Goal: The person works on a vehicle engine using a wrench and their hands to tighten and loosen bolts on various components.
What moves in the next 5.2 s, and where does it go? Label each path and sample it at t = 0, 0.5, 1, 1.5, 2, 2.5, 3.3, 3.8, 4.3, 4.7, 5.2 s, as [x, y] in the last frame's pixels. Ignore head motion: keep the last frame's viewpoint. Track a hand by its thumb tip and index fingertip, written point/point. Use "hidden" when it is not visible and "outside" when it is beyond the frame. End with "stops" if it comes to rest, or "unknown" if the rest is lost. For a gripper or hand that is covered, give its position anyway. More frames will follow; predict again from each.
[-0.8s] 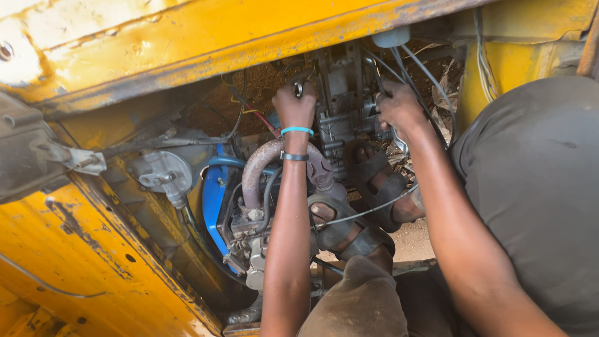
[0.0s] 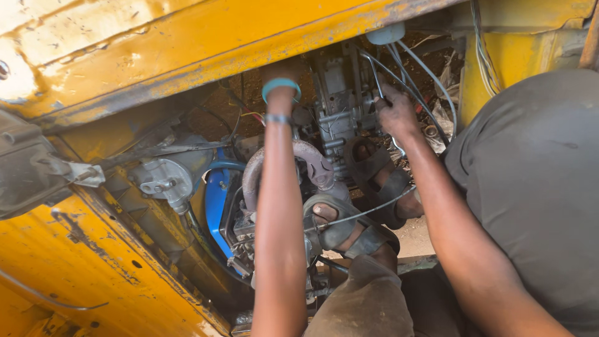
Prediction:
steel wrench with open jaw and socket end: hidden hidden [303, 105] [306, 104] [308, 104] [311, 104] [294, 139] [281, 166] [244, 201] [286, 193] [315, 110]
steel wrench with open jaw and socket end: [383, 98] [378, 96] [378, 95] [376, 94] [375, 92] [377, 88] [379, 82] [320, 130] [241, 206] [263, 266] [112, 302]
left hand: [293, 62]/[291, 60] [284, 61]/[282, 59] [309, 93]/[307, 89] [282, 68]/[286, 70] [271, 69]/[270, 66] [310, 115]/[306, 97] [285, 84]/[282, 86] [295, 175]/[297, 177] [256, 209]/[285, 210] [241, 269]/[258, 225] [105, 291]/[103, 293]
right hand: [375, 100]/[379, 83] [373, 103]/[377, 84] [376, 100]/[379, 82] [373, 98]/[376, 84] [371, 99]/[374, 87] [372, 96]/[376, 82] [378, 97]/[382, 82] [328, 151]/[329, 132] [285, 247]/[277, 233] [304, 211]/[308, 206] [326, 125]/[331, 121]

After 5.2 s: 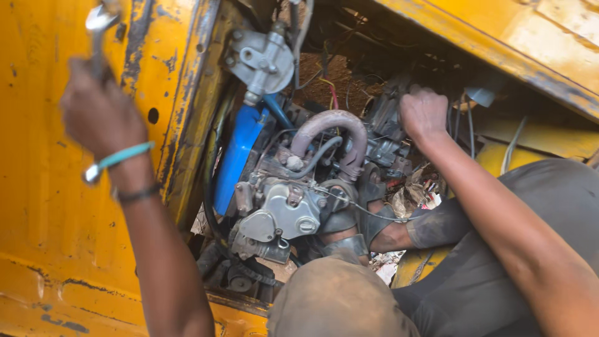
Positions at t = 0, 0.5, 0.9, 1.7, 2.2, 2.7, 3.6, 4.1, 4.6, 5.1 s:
steel wrench with open jaw and socket end: [408, 89] [409, 81] [409, 75] [353, 95] [358, 98] [416, 113] [424, 72] [417, 84] [392, 110] [424, 54]
steel wrench with open jaw and socket end: [96, 94] [128, 103] [131, 101] hidden hidden [143, 67] [119, 112] [119, 125] [122, 105] [107, 147]
left hand: [105, 71]/[98, 72] [141, 60]/[122, 64] [141, 67]/[118, 60] outside [298, 0]/outside [145, 62]/[124, 47] [130, 74]/[130, 82] [133, 72]/[135, 83] [131, 71]/[132, 73] [122, 85]/[126, 92]
right hand: [407, 106]/[412, 105] [412, 74]/[423, 74] [420, 66]/[425, 76] [337, 105]/[348, 92] [353, 92]/[359, 81] [400, 104]/[407, 101] [407, 70]/[414, 70] [398, 78]/[397, 85] [387, 105]/[385, 92] [433, 45]/[422, 58]

